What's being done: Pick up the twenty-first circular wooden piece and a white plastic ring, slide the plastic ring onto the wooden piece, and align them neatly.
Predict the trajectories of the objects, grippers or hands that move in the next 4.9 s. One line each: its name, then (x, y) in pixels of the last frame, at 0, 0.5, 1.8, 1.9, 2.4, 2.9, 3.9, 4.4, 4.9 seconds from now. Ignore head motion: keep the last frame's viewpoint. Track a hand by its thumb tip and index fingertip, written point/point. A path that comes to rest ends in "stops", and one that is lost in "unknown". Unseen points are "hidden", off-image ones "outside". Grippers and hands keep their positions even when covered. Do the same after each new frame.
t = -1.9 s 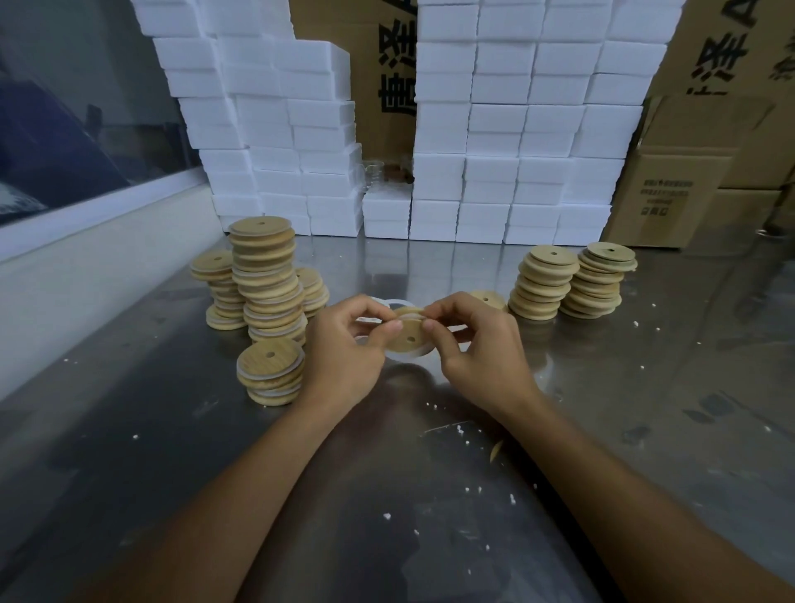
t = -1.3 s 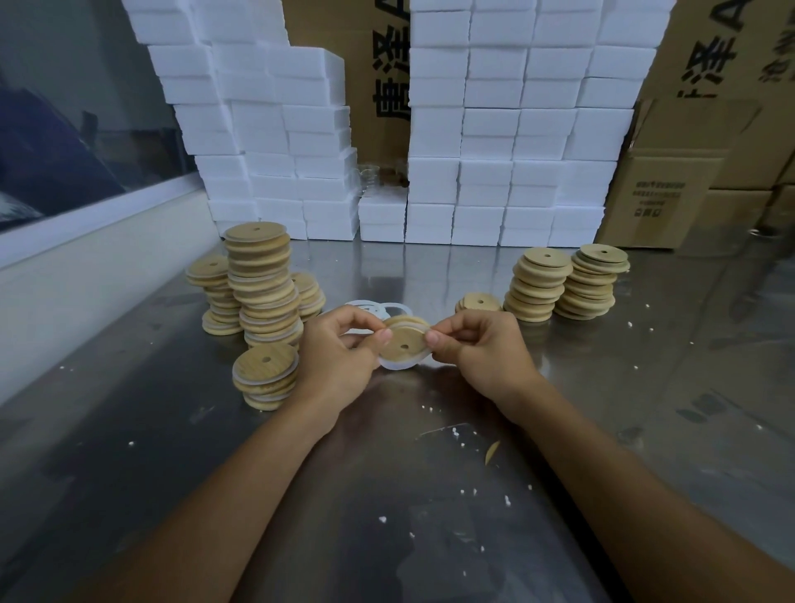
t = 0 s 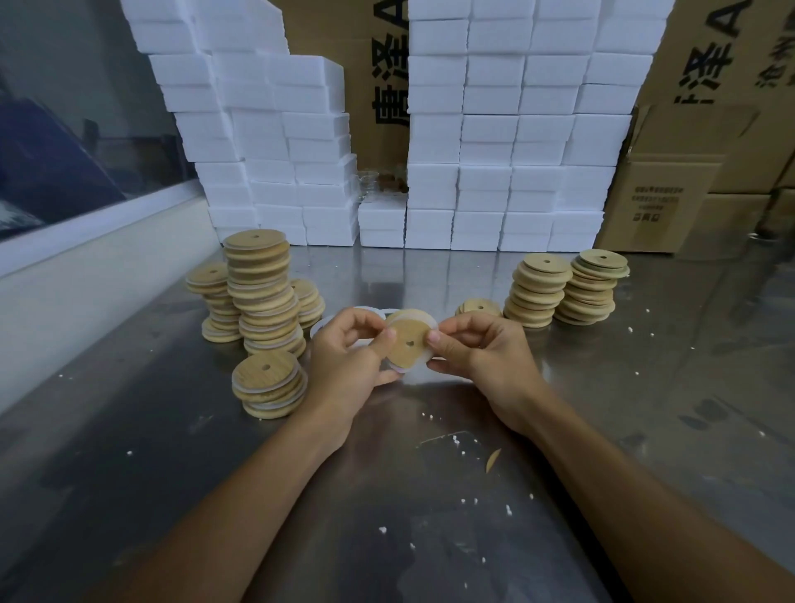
round wooden lid with hole: (409, 339) (405, 348) (397, 340) (399, 338) (400, 332) (401, 341) (397, 357) stops
white plastic ring: (409, 343) (408, 351) (399, 341) (399, 339) (401, 334) (401, 342) (397, 358) (398, 354) (399, 351)
left hand: (391, 332)/(386, 332) (391, 332)/(388, 335) (378, 327)/(376, 329) (376, 323)/(376, 326) (377, 327)/(379, 318) (378, 337)/(395, 319) (380, 338)/(383, 340) (398, 337)/(405, 337) (384, 335)/(387, 335)
right hand: (429, 339)/(435, 338) (430, 350)/(434, 352) (422, 339)/(429, 343) (422, 337)/(430, 340) (425, 332)/(431, 331) (421, 331)/(416, 325) (416, 344)/(419, 346) (409, 340)/(412, 341) (409, 342)/(419, 345)

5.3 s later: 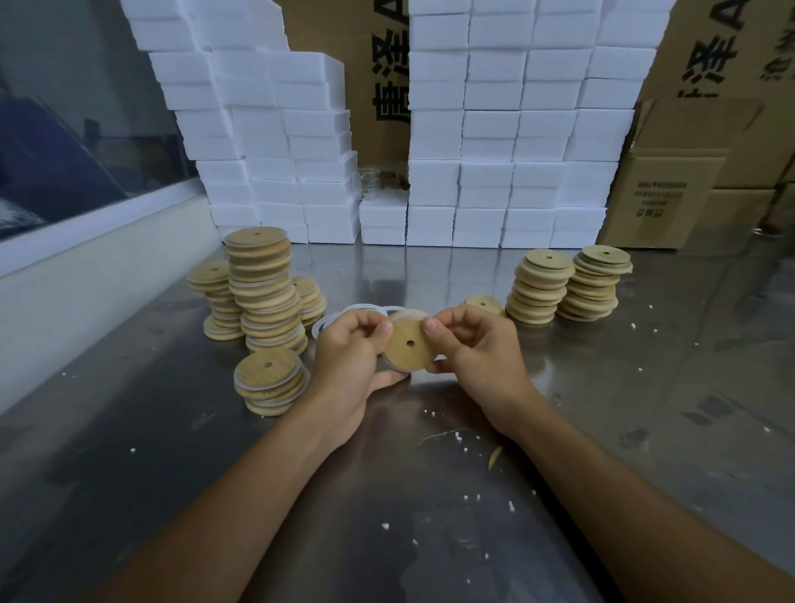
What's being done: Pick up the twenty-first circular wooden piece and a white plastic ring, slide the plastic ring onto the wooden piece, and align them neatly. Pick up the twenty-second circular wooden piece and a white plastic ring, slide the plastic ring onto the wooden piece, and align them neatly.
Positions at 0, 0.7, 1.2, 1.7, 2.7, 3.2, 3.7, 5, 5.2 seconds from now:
round wooden lid with hole: (409, 342) (415, 337) (414, 329) (406, 328) (416, 304) (286, 363) (272, 353) stops
white plastic ring: (409, 339) (412, 334) (414, 330) (406, 329) (416, 307) (288, 367) (272, 357) stops
white plastic ring: hidden hidden hidden hidden hidden hidden hidden (379, 340) (401, 344)
left hand: (387, 325)/(391, 328) (405, 317)/(410, 320) (383, 325)/(391, 332) (371, 317)/(386, 324) (402, 331)/(410, 335) unknown
right hand: (424, 323)/(426, 329) (426, 319)/(427, 321) (420, 320)/(428, 304) (398, 342)/(418, 294) (435, 311)/(444, 296) (302, 340)/(307, 338) (323, 311)/(334, 328) (446, 331)/(478, 295) (464, 316)/(474, 284)

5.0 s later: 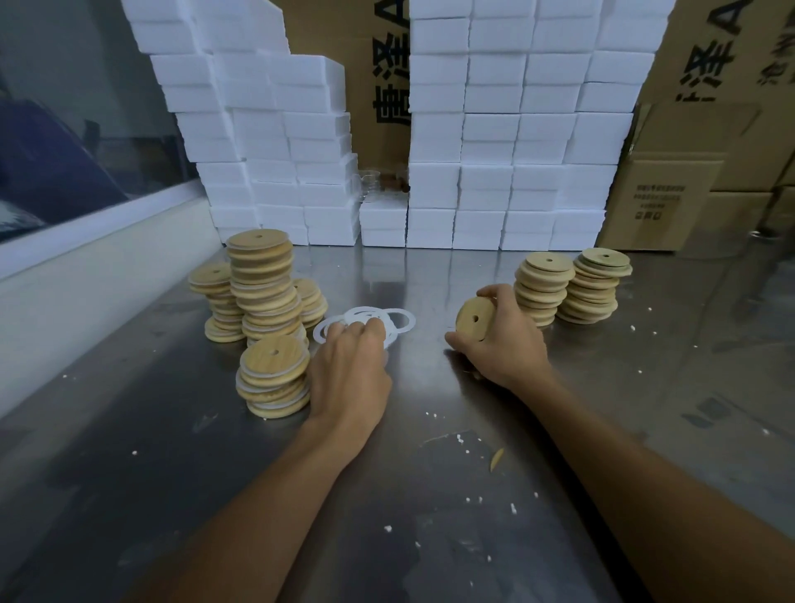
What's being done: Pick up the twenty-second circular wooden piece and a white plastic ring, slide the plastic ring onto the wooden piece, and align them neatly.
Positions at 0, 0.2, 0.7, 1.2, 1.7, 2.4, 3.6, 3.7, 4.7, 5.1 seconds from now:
round wooden lid with hole: (476, 320) (475, 318) (430, 346) (425, 351) (419, 349) (421, 349) (407, 348) (406, 347) (413, 338) (412, 341)
white plastic ring: (380, 342) (403, 346) (421, 346) (421, 351) (416, 348) (420, 354) (405, 352) (405, 351) (412, 341) (411, 344)
left hand: (366, 345)/(375, 334) (374, 338)/(396, 327) (386, 323)/(387, 317) (391, 329)/(392, 322) (391, 331)/(397, 338) (393, 343)/(395, 345) (388, 337)/(384, 340) (385, 336)/(382, 341) (397, 329)/(403, 322) (395, 333)/(394, 330)
right hand: (447, 334)/(479, 298) (465, 319)/(475, 287) (446, 320)/(433, 327) (419, 332)/(422, 332) (426, 322)/(423, 328) (430, 331)/(434, 337) (427, 345)/(431, 346) (428, 345)/(432, 347) (427, 322)/(434, 327) (430, 330)/(436, 333)

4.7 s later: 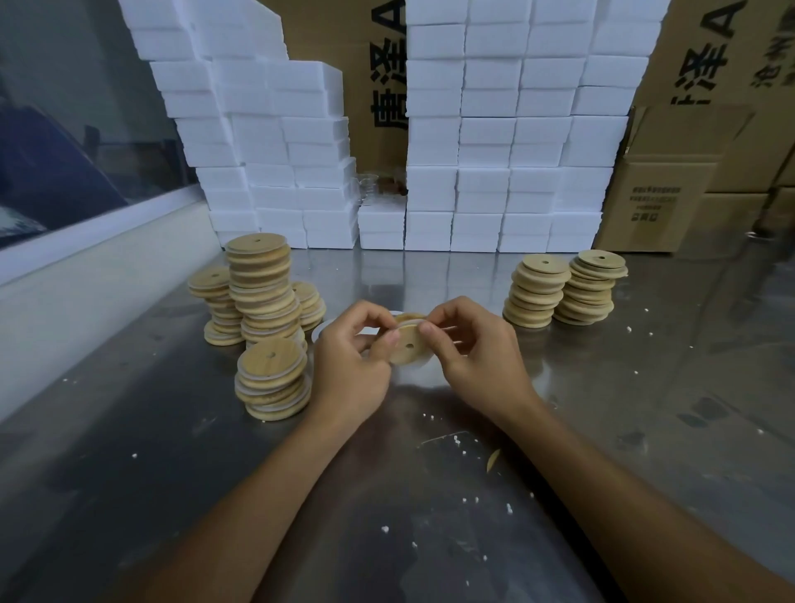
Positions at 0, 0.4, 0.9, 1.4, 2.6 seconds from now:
left hand: (394, 331)/(399, 325) (392, 335)/(391, 333) (388, 332)/(385, 332) (386, 335)/(381, 334) (391, 325)/(391, 320)
right hand: (424, 325)/(430, 329) (426, 332)/(432, 335) (435, 336)/(436, 342) (431, 326)/(430, 337) (420, 332)/(423, 348)

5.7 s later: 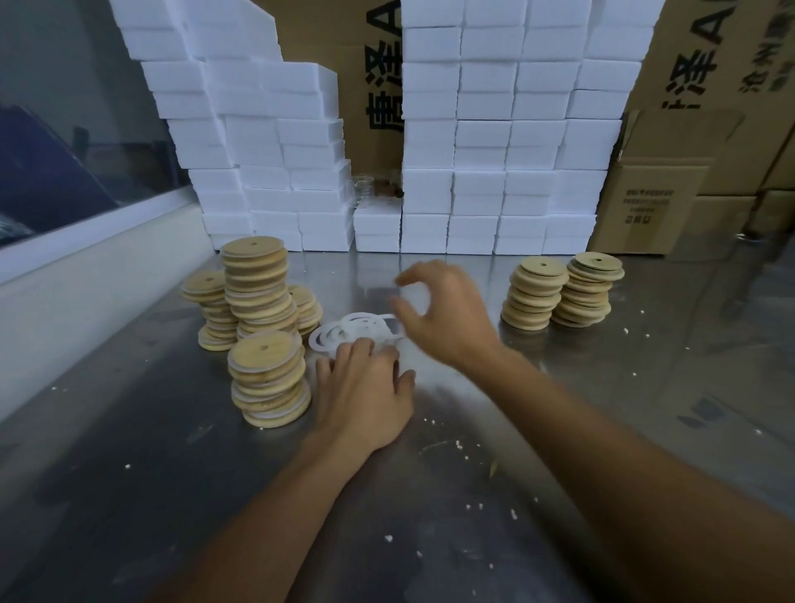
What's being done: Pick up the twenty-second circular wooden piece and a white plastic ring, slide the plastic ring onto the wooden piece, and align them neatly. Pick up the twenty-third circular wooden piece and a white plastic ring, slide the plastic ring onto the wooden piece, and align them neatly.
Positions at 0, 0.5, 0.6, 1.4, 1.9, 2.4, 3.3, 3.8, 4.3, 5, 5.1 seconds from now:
round wooden lid with hole: (543, 267) (540, 267) (540, 267) (459, 294) (424, 348) (418, 342) (412, 347) (416, 354) (414, 341) (410, 335) (406, 332)
white plastic ring: hidden (383, 354) (384, 352) (404, 342) (420, 341) (414, 347) (410, 353) (414, 360) (412, 346) (409, 340) (405, 338)
left hand: (408, 363)/(396, 365) (376, 364)/(387, 340) (367, 369)/(380, 330) (380, 316)/(394, 317) (391, 333)/(404, 335) (384, 329)/(391, 338) (379, 334)/(382, 343) (398, 340)/(403, 339) (393, 330)/(391, 334) (382, 330)/(379, 335) (378, 330)/(376, 335)
right hand: (393, 294)/(396, 279) (523, 290)/(527, 286) (528, 291)/(529, 284) (452, 299)/(458, 288) (424, 321)/(423, 343) (432, 328)/(432, 313) (436, 338)/(432, 343) (433, 342)/(428, 340) (437, 335)/(439, 344) (438, 336)/(437, 345) (435, 331)/(432, 339)

